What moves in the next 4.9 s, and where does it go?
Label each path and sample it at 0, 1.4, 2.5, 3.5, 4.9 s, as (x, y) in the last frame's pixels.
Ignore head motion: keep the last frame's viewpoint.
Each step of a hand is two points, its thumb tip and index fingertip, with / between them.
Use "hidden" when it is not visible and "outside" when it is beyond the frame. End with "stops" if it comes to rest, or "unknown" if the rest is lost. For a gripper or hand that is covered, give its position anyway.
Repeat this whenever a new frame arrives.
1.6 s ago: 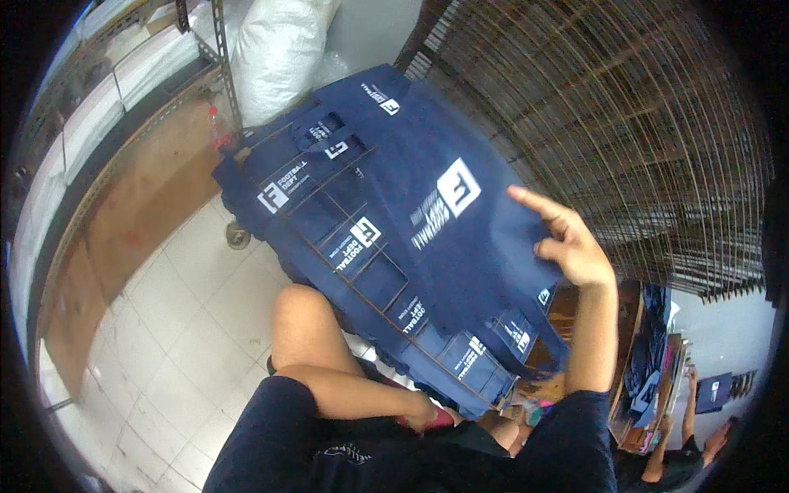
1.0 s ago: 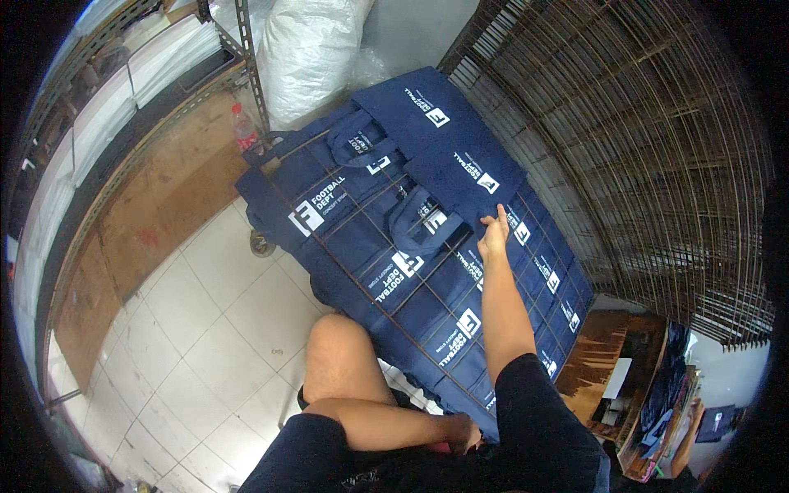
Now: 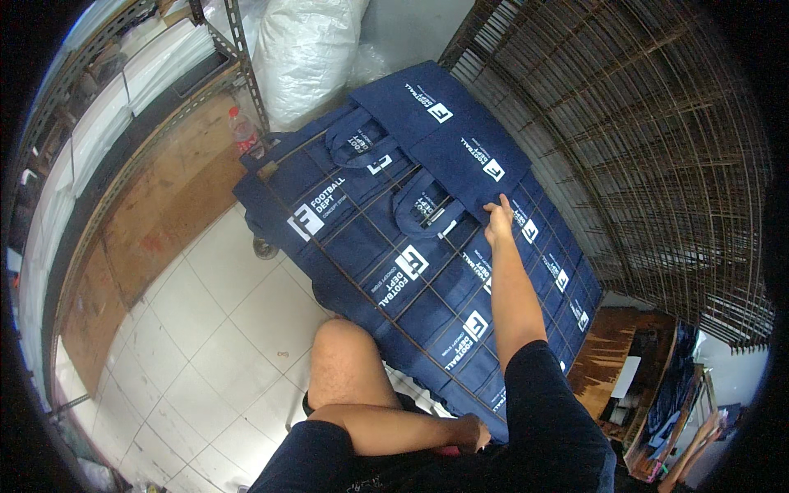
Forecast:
navy printed tote bag: hidden hidden (666, 438) (669, 464) (516, 236)
left hand: (471, 449)/(471, 444) (435, 454)/(425, 435) (438, 430)/(418, 417) (442, 431)/(424, 422) (452, 460)/(449, 442)
right hand: (484, 205)/(500, 193) (639, 356)/(646, 354) (659, 458)/(651, 452) (680, 472)/(692, 464) (527, 279)/(538, 261)

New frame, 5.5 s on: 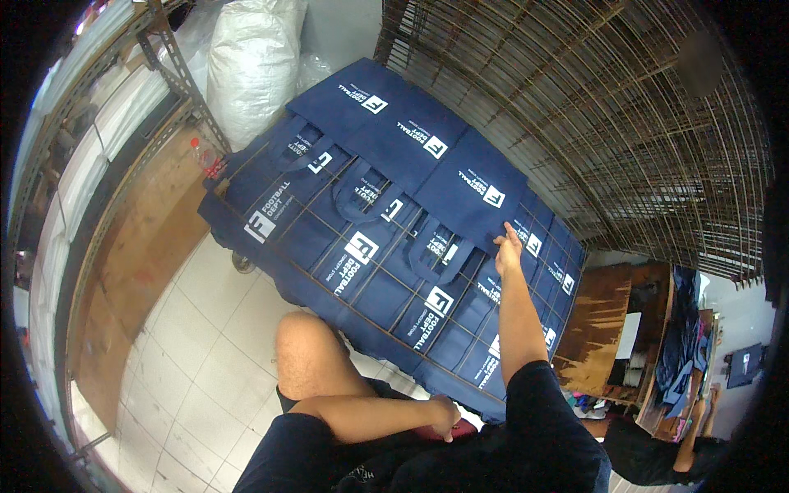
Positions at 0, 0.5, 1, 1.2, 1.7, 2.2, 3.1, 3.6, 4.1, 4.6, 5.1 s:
navy printed tote bag: hidden hidden hidden hidden hidden (692, 384) (699, 357) (700, 347) (710, 362) (721, 409) (565, 349)
left hand: (444, 444)/(443, 425) (448, 441)/(442, 424) (448, 441)/(443, 422) (448, 440)/(444, 421) (441, 440)/(434, 420) (422, 434)/(401, 413) (417, 424)/(391, 413) (408, 421)/(384, 408) (421, 428)/(397, 415) (446, 415)/(442, 397) (446, 420)/(434, 403)
right hand: (494, 242)/(504, 224) (494, 239)/(503, 220) (494, 240)/(504, 224) (494, 237)/(506, 222) (525, 296)/(541, 282) (673, 376)/(682, 370) (711, 355)/(695, 354) (707, 346)/(694, 342) (711, 356)/(707, 358) unknown

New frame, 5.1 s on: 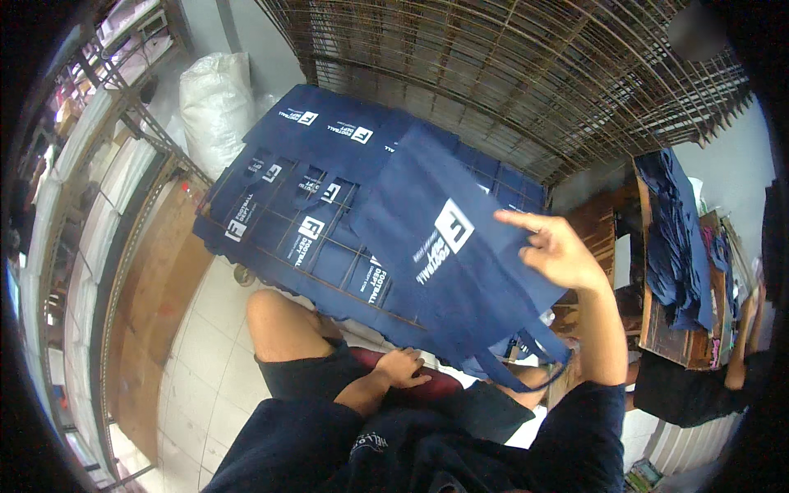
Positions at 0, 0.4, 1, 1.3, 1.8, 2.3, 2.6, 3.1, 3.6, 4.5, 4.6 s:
navy printed tote bag: (450, 246) (472, 190) (466, 194) stops
right hand: (531, 259)/(501, 219) (501, 234)/(510, 209) (496, 224)/(502, 206) (497, 222)/(503, 205) (500, 221)/(509, 208) (468, 280)/(468, 269) (442, 271)/(443, 262) (438, 259)/(442, 255) (454, 228)/(455, 224) (720, 305)/(722, 307) (718, 307)/(721, 305)

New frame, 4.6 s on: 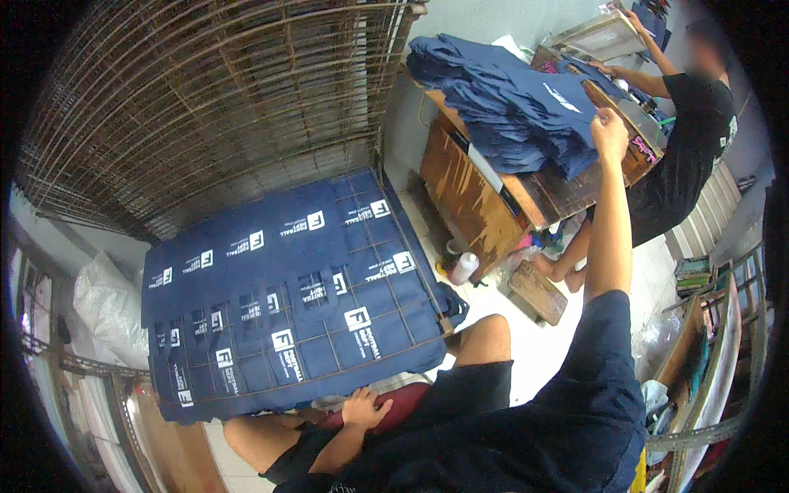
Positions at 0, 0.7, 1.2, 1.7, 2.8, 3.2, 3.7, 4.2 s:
navy printed tote bag: (557, 104) (534, 110) (551, 118) (429, 274) (370, 229) (365, 221) (362, 223) (355, 228)
right hand: (594, 116)/(598, 110) (569, 93)/(572, 91) (629, 128)/(624, 118) (615, 133)/(553, 15) (411, 230)/(402, 209) (406, 227)/(399, 208) (402, 229)/(394, 210) (450, 208)/(450, 195)

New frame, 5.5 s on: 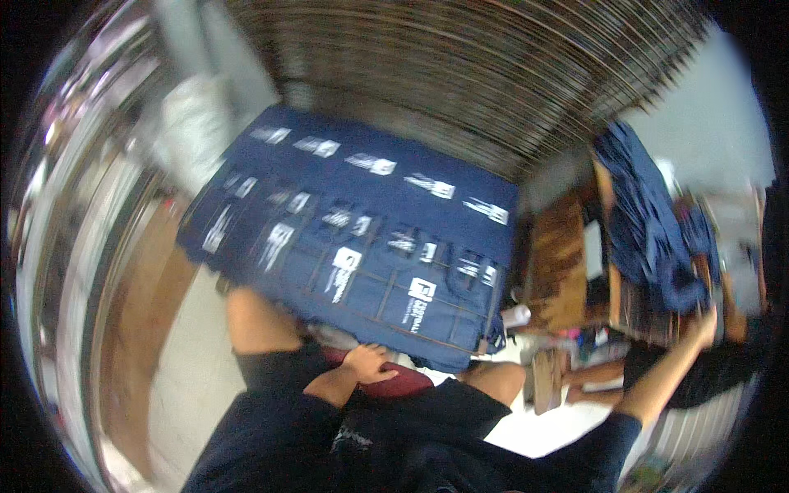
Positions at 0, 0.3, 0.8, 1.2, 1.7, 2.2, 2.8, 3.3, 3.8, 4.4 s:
navy printed tote bag: (684, 277) (731, 307) (440, 227) (244, 184) (193, 143) (231, 189) (237, 183) (237, 181) stops
left hand: (396, 373)/(385, 358) (411, 371)/(405, 355) (434, 396)/(458, 354) (243, 167)/(250, 164) (182, 148)/(183, 144) (229, 224)/(225, 224) (235, 220)/(226, 221) (240, 219)/(228, 222) stops

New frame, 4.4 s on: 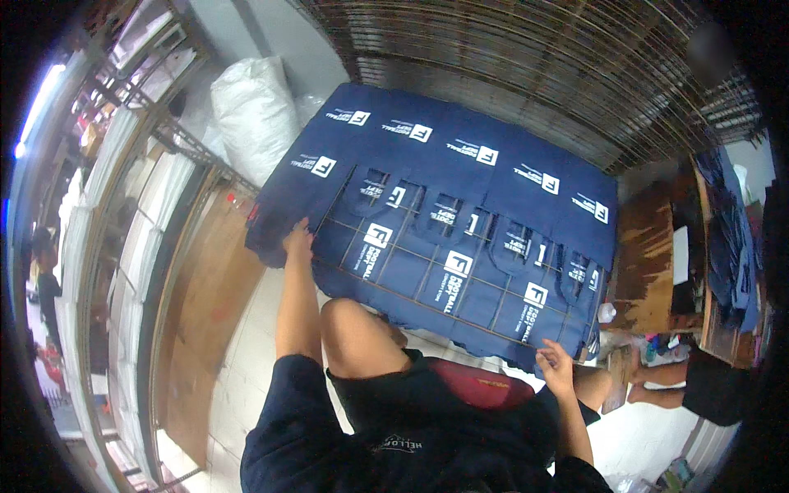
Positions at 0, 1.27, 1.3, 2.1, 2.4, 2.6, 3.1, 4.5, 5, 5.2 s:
navy printed tote bag: hidden (755, 258) (755, 255) (765, 288) (722, 324) (673, 324) (477, 344) (372, 208) (377, 203) (375, 201)
left hand: (307, 216)/(307, 220) (470, 373)/(463, 353) (469, 373)/(463, 353) (611, 355)/(611, 330) (719, 347)/(713, 332) (665, 340)/(662, 315) (384, 337)/(432, 318) (331, 215)/(319, 200) (415, 323)/(412, 305) (415, 317)/(412, 299)
right hand: (539, 357)/(544, 343) (744, 270)/(749, 258) (743, 266)/(748, 253) unknown

